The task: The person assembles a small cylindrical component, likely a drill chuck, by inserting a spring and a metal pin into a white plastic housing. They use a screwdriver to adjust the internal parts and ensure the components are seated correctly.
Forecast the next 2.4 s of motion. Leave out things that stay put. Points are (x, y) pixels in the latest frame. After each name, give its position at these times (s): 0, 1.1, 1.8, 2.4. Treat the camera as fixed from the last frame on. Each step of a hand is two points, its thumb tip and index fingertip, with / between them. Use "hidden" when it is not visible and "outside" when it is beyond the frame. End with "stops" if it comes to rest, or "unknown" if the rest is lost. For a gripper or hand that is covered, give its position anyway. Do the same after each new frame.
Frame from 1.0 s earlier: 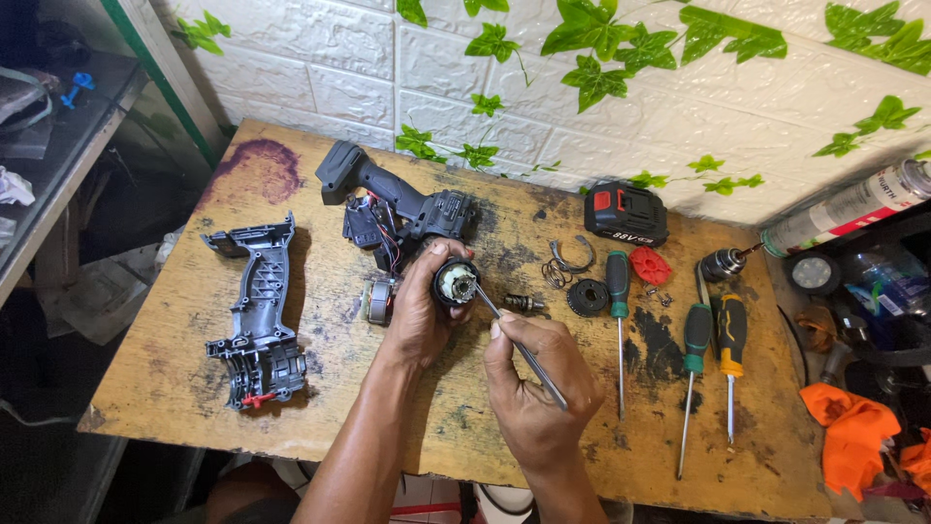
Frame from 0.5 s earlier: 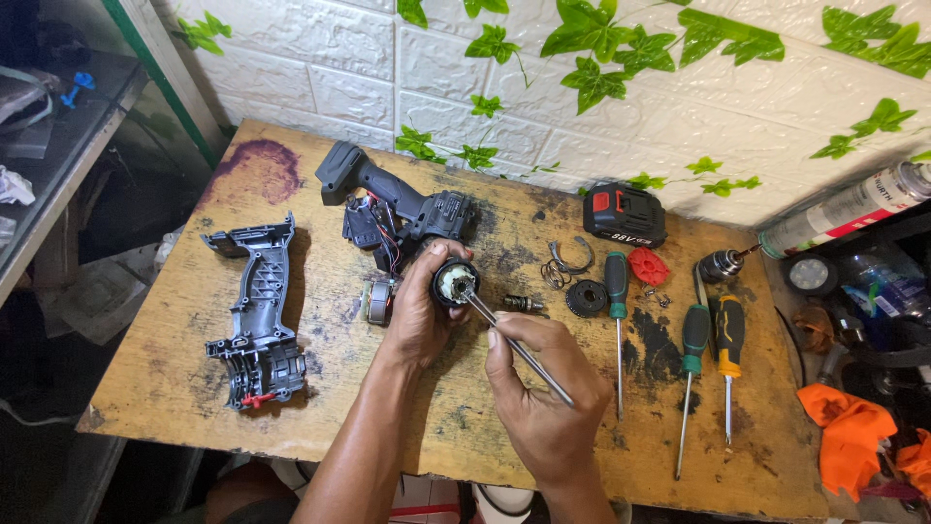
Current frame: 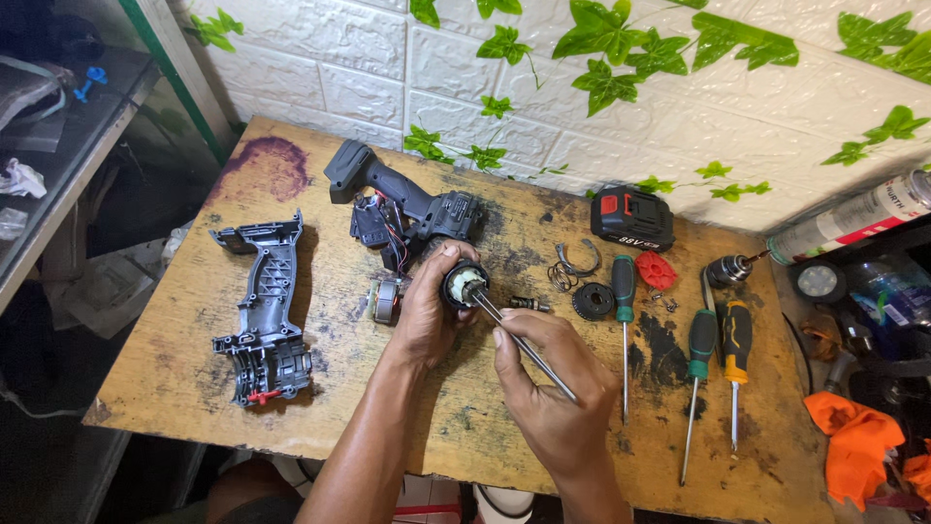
right hand: (503, 336)/(503, 322) (499, 330)/(495, 323) (514, 343)/(520, 332) (505, 332)/(509, 325)

